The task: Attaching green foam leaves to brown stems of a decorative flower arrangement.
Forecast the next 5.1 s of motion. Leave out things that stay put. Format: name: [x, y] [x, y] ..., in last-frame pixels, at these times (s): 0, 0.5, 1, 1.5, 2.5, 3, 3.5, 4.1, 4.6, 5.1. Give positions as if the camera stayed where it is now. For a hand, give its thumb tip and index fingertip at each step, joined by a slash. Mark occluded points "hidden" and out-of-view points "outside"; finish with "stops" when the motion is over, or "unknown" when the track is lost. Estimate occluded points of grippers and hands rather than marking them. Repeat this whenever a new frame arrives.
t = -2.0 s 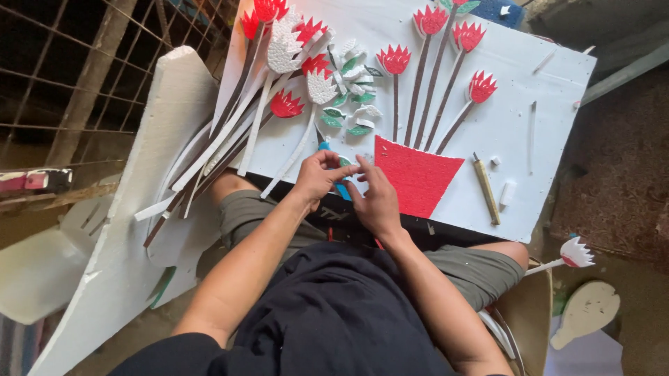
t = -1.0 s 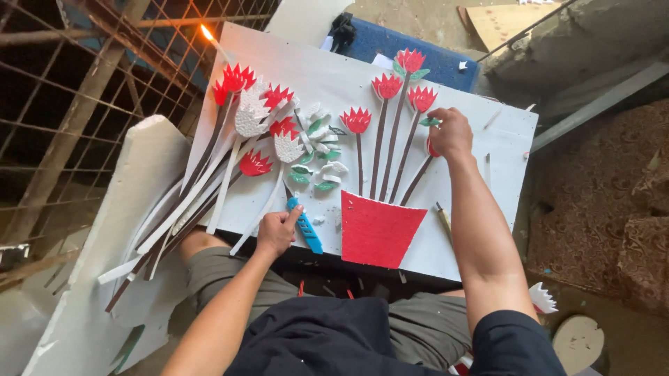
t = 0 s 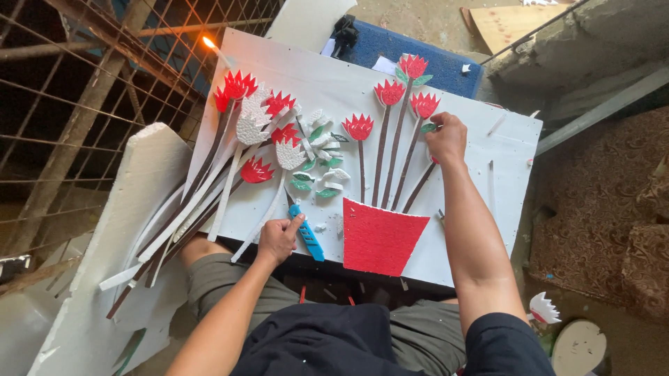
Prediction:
green foam leaf: hidden hidden hidden hidden [279, 230] [270, 225] [283, 228] [292, 224] stops
blue utility knife: [306, 232] [307, 232] [307, 232] [303, 231] [286, 227] [292, 224] [309, 255] [309, 261] [304, 255] [304, 256]
left hand: [302, 217]/[293, 243] [303, 217]/[294, 243] [303, 217]/[293, 243] [302, 219]/[292, 242] [290, 233]/[283, 218] [278, 232]/[271, 219] [285, 229]/[283, 224] [289, 229]/[291, 225] stops
right hand: [431, 135]/[431, 122] [458, 132]/[459, 119] [424, 138]/[432, 123] [362, 162]/[359, 153] [293, 240]/[296, 238] [298, 239]/[304, 219] [314, 277]/[318, 252] [308, 274]/[315, 254] stops

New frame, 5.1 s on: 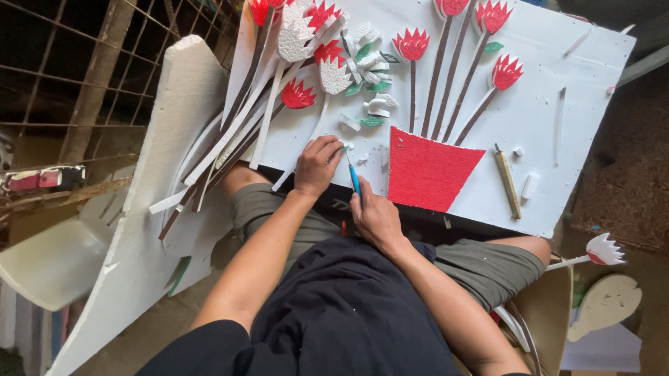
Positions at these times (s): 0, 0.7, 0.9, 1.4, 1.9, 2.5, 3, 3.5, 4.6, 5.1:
green foam leaf: [343, 148] [345, 150] [345, 149] [337, 147] [383, 114] [436, 76] [477, 47] hidden [473, 42] [473, 42]
blue utility knife: [354, 179] [354, 179] [353, 175] [356, 184] [536, 127] [546, 96] [546, 94] [544, 95] [543, 97] [535, 107]
left hand: [339, 150]/[343, 146] [340, 149]/[343, 148] [340, 150]/[343, 148] [338, 148]/[341, 142] [394, 111]/[400, 99] [478, 34]/[481, 38] [483, 33]/[500, 26] [482, 35]/[496, 27] [257, 207]/[241, 217] [238, 230]/[258, 234]
right hand: [355, 197]/[358, 180] [355, 196]/[359, 181] [354, 193]/[358, 180] [359, 201]/[362, 190] [525, 144]/[534, 133] [538, 112]/[555, 102] [535, 109]/[555, 97] [534, 108]/[555, 97] [529, 112]/[554, 100] [601, 85]/[607, 74]

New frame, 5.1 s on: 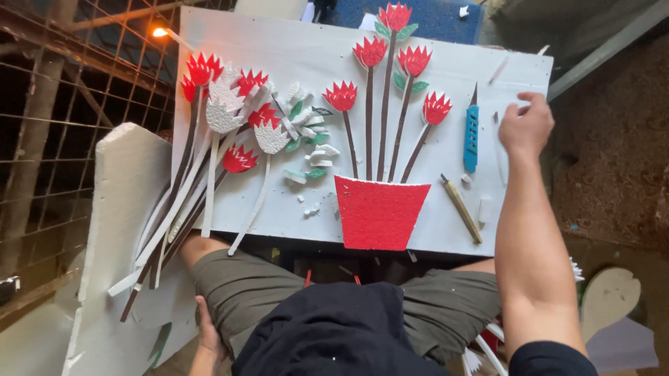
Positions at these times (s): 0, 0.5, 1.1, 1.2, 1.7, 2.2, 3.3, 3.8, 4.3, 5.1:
green foam leaf: [419, 87] [419, 87] [419, 87] [419, 87] [419, 87] [419, 87] [440, 74] [434, 90] [437, 94] [424, 92]
glue stick with blackened tip: [499, 146] [512, 124] [182, 44] [167, 39] [165, 34] [285, 59] [469, 145] [446, 124] [439, 124] [465, 96]
left hand: [195, 302]/[223, 296] [206, 307]/[225, 311] [210, 305]/[223, 304] [211, 313]/[225, 310] [199, 299]/[241, 292] [256, 224]/[254, 224] [440, 73]/[442, 59] [439, 84]/[439, 69] [442, 91]/[442, 73] [428, 86]/[427, 73]
right hand: [516, 110]/[520, 99] [513, 137]/[514, 141] [203, 54]/[202, 48] [190, 51]/[195, 53] [192, 42]/[184, 34] [297, 78]/[293, 64] [468, 158]/[467, 148] [449, 130]/[442, 124] [447, 130]/[429, 133] [473, 105]/[449, 106]

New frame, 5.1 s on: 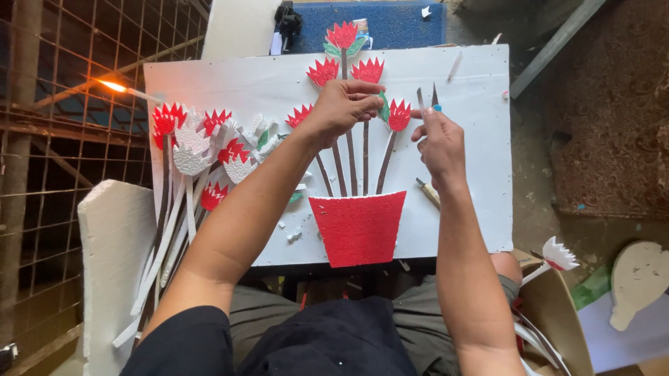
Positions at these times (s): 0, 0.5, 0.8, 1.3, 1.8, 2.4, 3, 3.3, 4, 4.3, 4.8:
green foam leaf: [384, 107] [273, 151] [207, 218] [164, 218] [146, 197] [190, 173] [204, 173] [242, 171] [386, 179] [403, 98] [384, 90]
glue stick with blackened tip: [421, 106] [282, 84] [151, 97] [140, 97] [146, 99] [202, 158] [231, 171] [293, 144] [416, 143] [438, 71] [405, 64]
left hand: [384, 101]/[382, 88] [281, 161]/[273, 152] [203, 218]/[197, 209] [157, 219]/[153, 211] [141, 200]/[137, 198] [179, 175]/[184, 170] [202, 173]/[202, 164] [244, 171]/[237, 148] [388, 169]/[373, 131] [366, 124]/[361, 120] [377, 109]/[365, 96]
right hand: [430, 113]/[409, 116] [291, 102]/[285, 89] [174, 104]/[173, 103] [157, 100]/[155, 93] [163, 105]/[159, 97] [216, 167]/[204, 160] [242, 170]/[245, 170] [305, 146]/[302, 143] [397, 174]/[391, 162] [409, 99]/[411, 89] [390, 93]/[391, 85]

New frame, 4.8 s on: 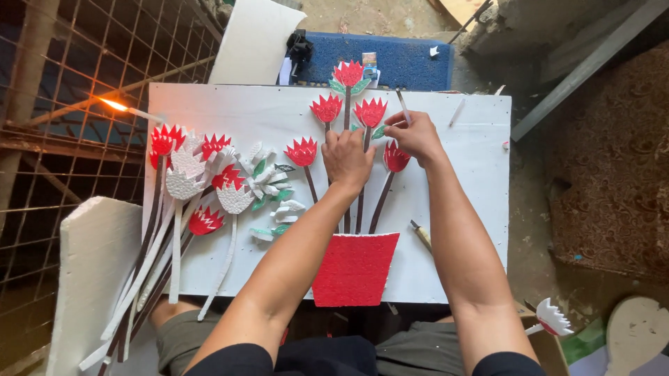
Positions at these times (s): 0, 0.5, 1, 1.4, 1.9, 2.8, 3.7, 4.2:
green foam leaf: [355, 128] [355, 128] [355, 128] [355, 128] [355, 128] hidden [278, 167] [166, 258]
glue stick with blackened tip: [403, 107] [403, 105] [406, 105] [406, 105] [441, 122] [423, 194] [331, 166] [137, 121]
left hand: [373, 147]/[362, 134] [372, 142]/[364, 133] [371, 141]/[366, 134] [371, 140]/[366, 134] [346, 136]/[349, 123] [343, 132]/[352, 126] [282, 177]/[272, 167] [175, 266]/[166, 253]
right hand: [387, 133]/[388, 125] [384, 131]/[386, 124] [383, 129]/[386, 124] [383, 127]/[389, 121] [416, 136]/[415, 130] [421, 210]/[406, 199] [331, 177]/[322, 172] [163, 134]/[161, 134]

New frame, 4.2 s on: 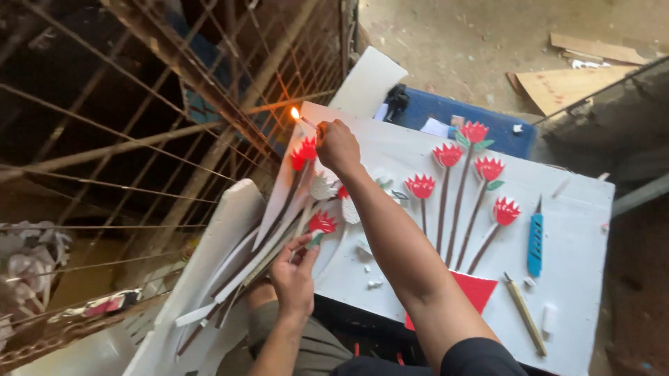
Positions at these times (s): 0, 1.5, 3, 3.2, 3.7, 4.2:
green foam leaf: [314, 240] [340, 239] [459, 204] [469, 188] [476, 180] [476, 180]
glue stick with blackened tip: [309, 123] [369, 241] [542, 264] [517, 234] [498, 202] [497, 199]
left hand: [318, 250]/[313, 237] [343, 246]/[335, 230] [458, 214]/[463, 199] [459, 191]/[472, 184] [462, 177]/[477, 176] [463, 177]/[478, 177]
right hand: [325, 139]/[321, 138] [368, 244]/[363, 232] [524, 254]/[525, 246] [502, 227]/[506, 220] [487, 202]/[497, 198] [484, 200]/[497, 195]

